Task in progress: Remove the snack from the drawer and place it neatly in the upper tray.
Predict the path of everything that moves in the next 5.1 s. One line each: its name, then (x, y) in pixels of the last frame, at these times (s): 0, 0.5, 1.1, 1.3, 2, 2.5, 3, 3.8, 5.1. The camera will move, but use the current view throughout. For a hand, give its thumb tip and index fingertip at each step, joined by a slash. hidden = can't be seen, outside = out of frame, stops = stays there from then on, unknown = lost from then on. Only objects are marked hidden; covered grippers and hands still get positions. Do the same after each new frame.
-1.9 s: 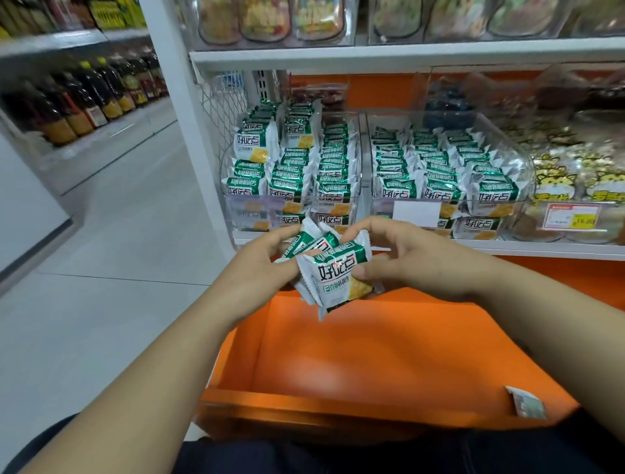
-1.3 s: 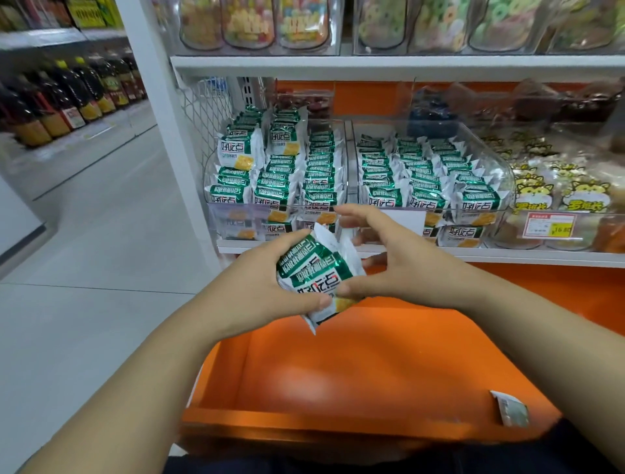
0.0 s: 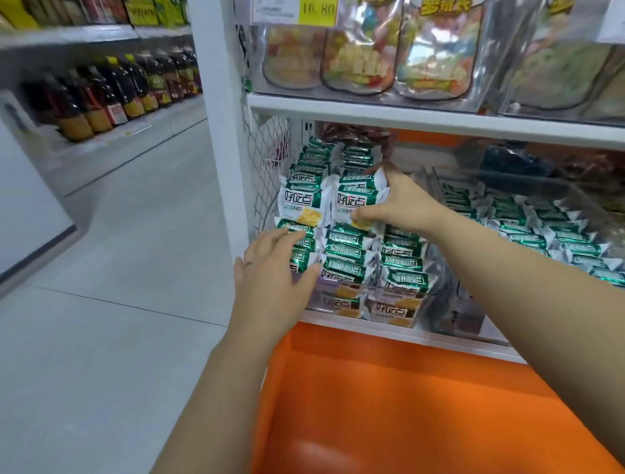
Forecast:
left hand: (317, 257)/(302, 223) (317, 265)/(306, 230) (318, 269)/(306, 233) (318, 269)/(306, 234) (315, 276)/(305, 243) (314, 276)/(306, 242) (340, 304)/(351, 281) outside/(549, 471) outside
right hand: (349, 211)/(369, 169) (349, 211)/(363, 175) (352, 214)/(353, 180) (352, 216)/(346, 180) (347, 213)/(333, 178) (343, 231)/(330, 213) (394, 272)/(369, 253) outside/(624, 470) outside/(591, 469)

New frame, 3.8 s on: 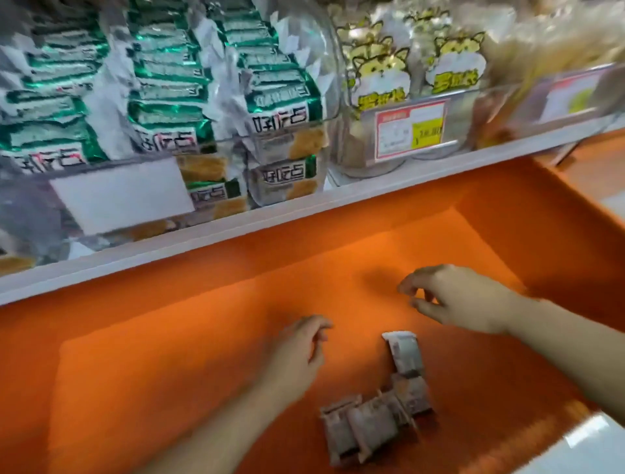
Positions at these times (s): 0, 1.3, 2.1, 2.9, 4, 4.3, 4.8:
bunch of green-white biscuit packets: (359, 428) (335, 395) hidden hidden hidden hidden hidden
left hand: (320, 342)/(334, 322) (321, 406)/(325, 357) unknown
right hand: (405, 293)/(390, 284) (372, 328)/(355, 305) unknown

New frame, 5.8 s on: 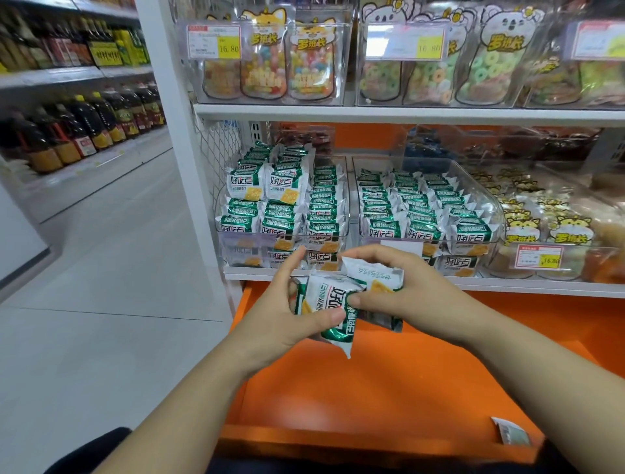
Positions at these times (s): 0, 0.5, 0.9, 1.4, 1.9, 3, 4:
bunch of green-white biscuit packets: (344, 301) (339, 287) (336, 274) (324, 284) (332, 283) (336, 292) (343, 256)
left hand: (349, 317)/(310, 239) (330, 293)/(290, 226) (322, 270)/(312, 251) (302, 277)/(315, 262) (322, 277)/(329, 251) (355, 327)/(351, 256) (357, 277)/(341, 214)
right hand: (343, 295)/(335, 257) (356, 283)/(353, 252) (361, 258)/(364, 245) (328, 276)/(322, 288) (339, 274)/(333, 280) (339, 314)/(324, 253) (355, 260)/(336, 221)

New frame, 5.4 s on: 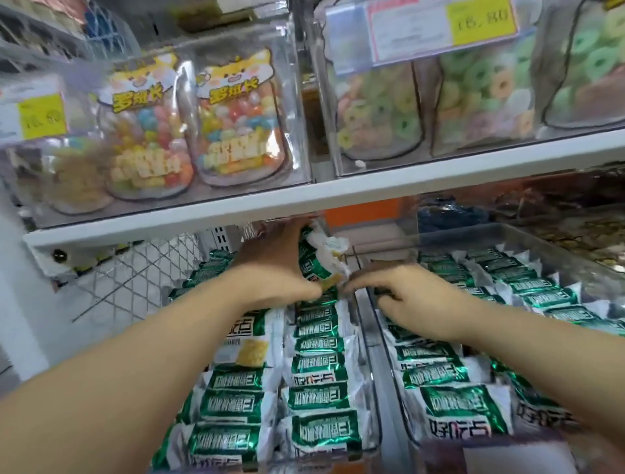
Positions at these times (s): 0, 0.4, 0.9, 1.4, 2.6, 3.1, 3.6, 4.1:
bunch of green-white biscuit packets: (322, 259) (327, 273) (323, 270) (314, 271) (316, 273) (316, 272) (314, 269) (313, 267)
left hand: (327, 292)/(316, 217) (321, 298)/(322, 229) (294, 275)/(311, 239) (297, 277)/(302, 248) (302, 282)/(314, 247) (307, 272)/(308, 254) (306, 264)/(307, 256) (266, 244)/(271, 248)
right hand: (380, 293)/(334, 290) (376, 297)/(335, 292) (332, 260)/(317, 229) (323, 239)/(325, 229) (318, 247)/(315, 236) (319, 244)/(323, 243) (316, 273)/(311, 246) (309, 275)/(300, 259)

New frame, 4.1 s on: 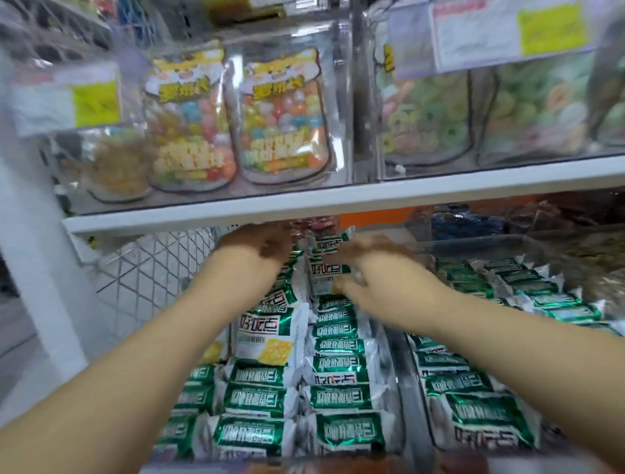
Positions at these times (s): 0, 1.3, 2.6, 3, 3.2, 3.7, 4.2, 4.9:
left hand: (289, 242)/(293, 246) outside outside outside outside unknown
right hand: (332, 275)/(321, 258) outside outside outside unknown

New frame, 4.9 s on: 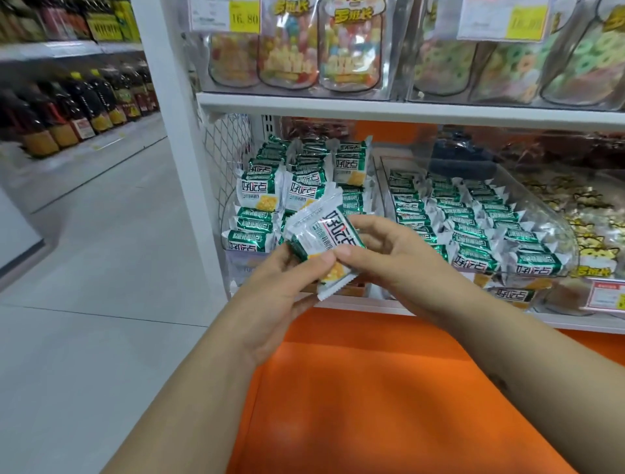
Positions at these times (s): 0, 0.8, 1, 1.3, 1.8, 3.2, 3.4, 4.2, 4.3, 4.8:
green-white biscuit packet: (327, 237) (350, 176) (345, 178) (350, 184) stops
green-white biscuit packet: (297, 241) (350, 165) (345, 169) (349, 171) (347, 167) hidden hidden hidden hidden hidden
green-white biscuit packet: hidden hidden hidden hidden hidden hidden outside (264, 371) (258, 366) (267, 365)
left hand: (337, 262)/(335, 236) (302, 253)/(288, 217) (300, 254)/(288, 217) (300, 255)/(288, 216) (297, 257)/(285, 216) (413, 390)/(411, 359) (433, 420)/(431, 388) (285, 388)/(276, 362) (273, 384)/(264, 359) (260, 379)/(256, 354)
right hand: (336, 255)/(336, 224) (352, 179)/(342, 154) (347, 181)/(333, 156) (353, 180)/(340, 163) (355, 188)/(342, 169) unknown

